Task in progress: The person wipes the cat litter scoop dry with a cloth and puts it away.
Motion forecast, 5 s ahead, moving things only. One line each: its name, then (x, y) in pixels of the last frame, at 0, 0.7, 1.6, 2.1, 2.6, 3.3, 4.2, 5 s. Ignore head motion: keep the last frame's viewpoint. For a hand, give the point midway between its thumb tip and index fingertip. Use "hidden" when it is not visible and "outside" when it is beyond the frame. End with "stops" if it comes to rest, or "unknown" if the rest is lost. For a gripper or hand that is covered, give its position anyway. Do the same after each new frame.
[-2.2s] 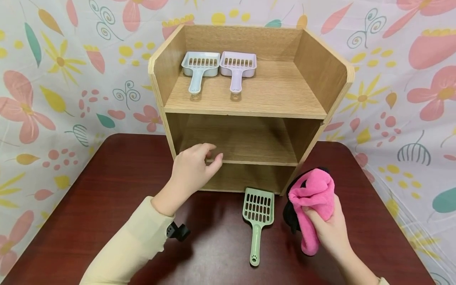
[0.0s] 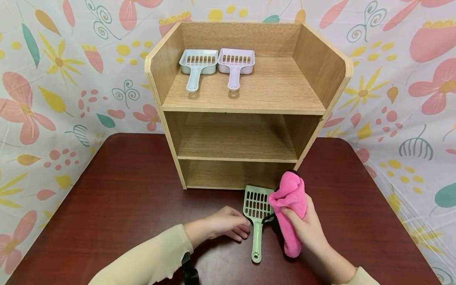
green litter scoop: (258, 211) (254, 208) (243, 205) (245, 206) (247, 220) (249, 211) (250, 210) (251, 219)
pink and black cloth: (288, 207) (281, 212) (291, 205) (286, 201) (275, 213) (275, 203) (273, 201) (258, 204)
left hand: (258, 226) (259, 223) (238, 216) (233, 216) (234, 222) (234, 212) (235, 209) (237, 210)
right hand: (294, 200) (288, 203) (297, 199) (292, 191) (275, 196) (274, 196) (272, 194) (257, 199)

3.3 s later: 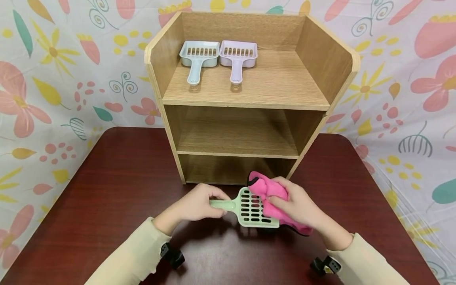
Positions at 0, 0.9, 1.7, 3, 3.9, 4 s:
green litter scoop: (249, 207) (251, 206) (252, 215) (255, 210) (246, 189) (247, 189)
pink and black cloth: (276, 199) (274, 197) (259, 200) (265, 194) (278, 195) (278, 195)
left hand: (234, 208) (236, 205) (238, 206) (241, 201) (232, 189) (231, 189)
right hand: (275, 192) (273, 191) (258, 195) (268, 189) (280, 176) (280, 176)

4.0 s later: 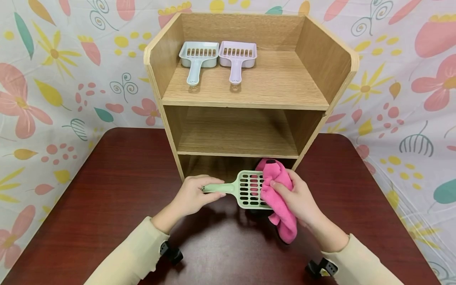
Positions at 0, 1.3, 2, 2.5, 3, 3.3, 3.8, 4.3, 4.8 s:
green litter scoop: (247, 189) (248, 192) (251, 180) (256, 182) stops
pink and black cloth: (278, 195) (279, 195) (277, 197) (275, 197) (274, 200) (283, 198) (270, 202) (270, 201) (274, 200)
left hand: (231, 189) (234, 193) (234, 188) (245, 196) (244, 198) (242, 199) (246, 200) stops
right hand: (280, 176) (284, 180) (290, 180) (287, 185) (284, 187) (293, 184) (279, 192) (279, 191) (284, 188)

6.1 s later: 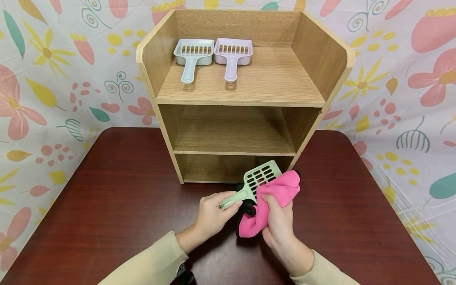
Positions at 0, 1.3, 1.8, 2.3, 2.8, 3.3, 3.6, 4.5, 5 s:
green litter scoop: (257, 184) (254, 191) (251, 192) (252, 197) (253, 203) (250, 198) (250, 198) (252, 202) (257, 200)
pink and black cloth: (269, 201) (281, 202) (282, 203) (283, 201) (283, 196) (286, 191) (283, 185) (261, 194) (267, 195)
left hand: (246, 199) (241, 200) (239, 199) (239, 202) (236, 202) (233, 199) (232, 199) (239, 200) (241, 199)
right hand: (274, 189) (283, 190) (282, 192) (283, 191) (281, 189) (287, 187) (287, 184) (264, 201) (271, 201)

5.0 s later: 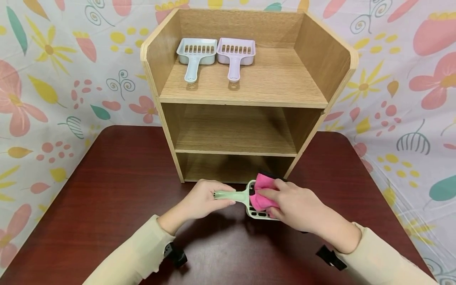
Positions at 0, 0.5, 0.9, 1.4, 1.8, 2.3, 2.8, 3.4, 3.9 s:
right hand: (272, 201) (282, 200) (273, 202) (267, 202) (274, 205) (280, 203) (266, 197) (276, 196) (267, 202)

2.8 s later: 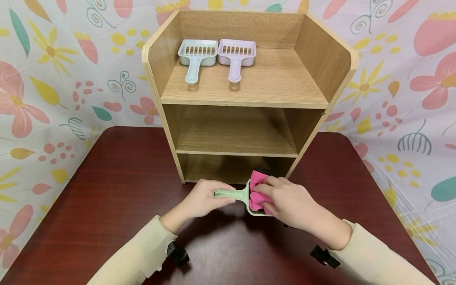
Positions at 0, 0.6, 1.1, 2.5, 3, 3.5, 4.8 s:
green litter scoop: (258, 197) (255, 198) (255, 198) (256, 194) (257, 193) (254, 192) (265, 153)
pink and black cloth: (262, 192) (272, 197) (263, 196) hidden (281, 214) hidden (295, 211)
left hand: (242, 197) (240, 197) (240, 196) (239, 198) (239, 197) (236, 195) (232, 158)
right hand: (267, 197) (277, 196) (268, 203) unknown

